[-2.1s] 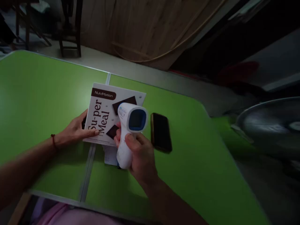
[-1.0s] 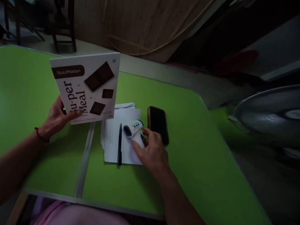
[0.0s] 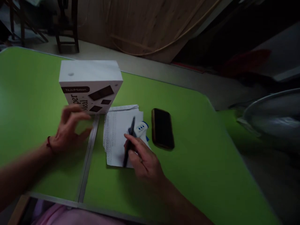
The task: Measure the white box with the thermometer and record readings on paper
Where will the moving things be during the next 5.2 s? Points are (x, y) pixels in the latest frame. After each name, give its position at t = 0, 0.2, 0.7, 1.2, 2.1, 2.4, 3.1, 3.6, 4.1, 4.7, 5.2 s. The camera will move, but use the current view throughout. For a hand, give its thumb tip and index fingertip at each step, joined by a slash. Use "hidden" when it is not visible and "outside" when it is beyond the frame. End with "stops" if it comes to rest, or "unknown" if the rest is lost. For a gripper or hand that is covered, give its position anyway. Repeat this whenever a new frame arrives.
black pen: (129, 142) (134, 145) (139, 153) (148, 166) (142, 165) (143, 165) (143, 164) (143, 165) stops
left hand: (91, 128)/(87, 118) (103, 165)/(111, 144) (101, 169)/(110, 145) (100, 172)/(112, 151) stops
right hand: (128, 150)/(122, 136) (125, 151)/(130, 142) (130, 145)/(124, 140) (121, 149)/(121, 148) (119, 149)/(119, 151) (120, 149)/(119, 151) (120, 149)/(120, 151) (121, 149)/(121, 152) stops

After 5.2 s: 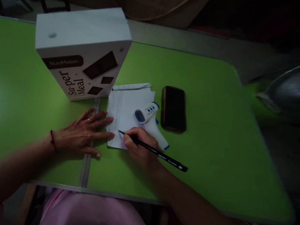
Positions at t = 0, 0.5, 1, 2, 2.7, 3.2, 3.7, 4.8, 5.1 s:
white Su-per Meal box: (85, 58) (85, 58) (85, 62) (117, 89) (117, 87) (117, 89) (117, 91) (85, 58) (85, 58)
white and blue infrared thermometer: (150, 121) (150, 121) (147, 119) (177, 162) (123, 139) (122, 141) (151, 127) (149, 120) (149, 120)
black pen: (153, 151) (130, 142) (107, 154) (107, 154) (107, 154) (107, 154) (107, 154) (144, 152) (157, 151)
left hand: (102, 158)/(114, 136) (102, 155)/(110, 135) (76, 93)/(65, 71) (94, 111)/(94, 104) (95, 112)/(94, 104) (95, 115)/(94, 103) (93, 115)/(93, 103) (102, 137)/(107, 125) (104, 149)/(111, 139)
right hand: (126, 134)/(125, 138) (135, 132)/(123, 126) (140, 125)/(153, 115) (131, 174)/(128, 162) (110, 150)/(112, 150) (112, 152)/(113, 151) (143, 125)/(143, 122) unknown

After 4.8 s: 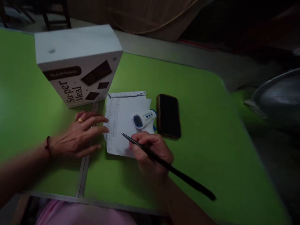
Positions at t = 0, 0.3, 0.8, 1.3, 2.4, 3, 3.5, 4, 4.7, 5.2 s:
black pen: (142, 158) (154, 157) (149, 158) (148, 159) (151, 158) (152, 157) (152, 157) (152, 158) (128, 149) (118, 159)
left hand: (100, 143)/(106, 132) (102, 156)/(110, 145) (103, 161)/(110, 147) (103, 163)/(110, 146) (102, 163)/(109, 146) (101, 163)/(109, 145) (102, 163)/(110, 145) (101, 162)/(110, 145) (101, 161)/(108, 144) (75, 98)/(64, 81)

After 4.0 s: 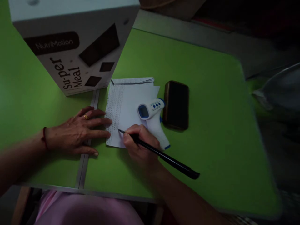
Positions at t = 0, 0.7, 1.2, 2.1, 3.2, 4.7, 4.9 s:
white Su-per Meal box: (79, 41) (79, 41) (74, 49) (121, 90) (120, 92) hidden (75, 40)
black pen: (158, 153) (131, 142) (120, 153) (120, 153) (120, 153) (120, 153) (123, 142)
left hand: (100, 155)/(110, 137) (100, 153)/(108, 137) (70, 83)/(57, 62) (99, 118)/(95, 103) (96, 120)/(98, 100) unknown
right hand: (127, 133)/(127, 140) (135, 129)/(124, 123) (144, 123)/(156, 113) unknown

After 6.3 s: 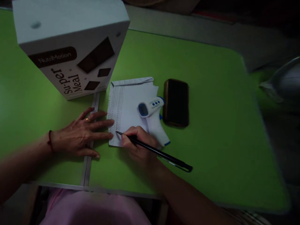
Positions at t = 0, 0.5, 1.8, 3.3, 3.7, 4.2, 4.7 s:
black pen: (154, 151) (155, 151) (157, 151) (163, 149) (161, 151) (150, 155) (83, 142)
left hand: (101, 157)/(112, 137) (101, 157)/(112, 137) (100, 158)/(112, 137) (101, 157)/(113, 137) (101, 158)/(112, 138) (101, 159)/(112, 138) (69, 92)/(63, 71)
right hand: (124, 134)/(126, 142) (125, 135)/(126, 141) (126, 134)/(128, 141) (128, 134)/(130, 139) (128, 134)/(130, 140) (133, 130)/(126, 129) (144, 121)/(147, 107)

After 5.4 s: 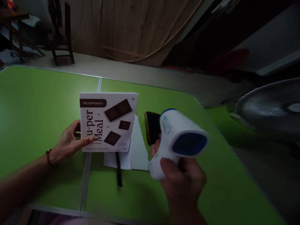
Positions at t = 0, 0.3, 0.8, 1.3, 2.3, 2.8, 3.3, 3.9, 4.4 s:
white Su-per Meal box: (108, 122) (112, 125) (117, 125) (118, 125) (91, 103) (90, 101) (90, 98) stops
white and blue infrared thermometer: (174, 139) (142, 148) (140, 145) (141, 146) (143, 139) (141, 141) stops
black pen: (119, 169) (119, 169) (119, 169) (119, 169) (119, 169) (99, 146) (150, 157) (158, 178) (152, 175)
left hand: (93, 138)/(90, 126) (99, 142)/(95, 127) (101, 146)/(99, 128) (101, 146)/(98, 130) (86, 125)/(77, 116) (86, 121)/(76, 115) (100, 151)/(102, 138) (103, 186)/(114, 165) (104, 185)/(113, 164)
right hand: (157, 152)/(157, 147) (134, 166)/(127, 160) (130, 165)/(125, 160) (129, 167)/(124, 160) (138, 146)/(147, 139) (114, 150)/(107, 146) (126, 150)/(125, 149) (125, 163)/(127, 170) (123, 161)/(125, 168)

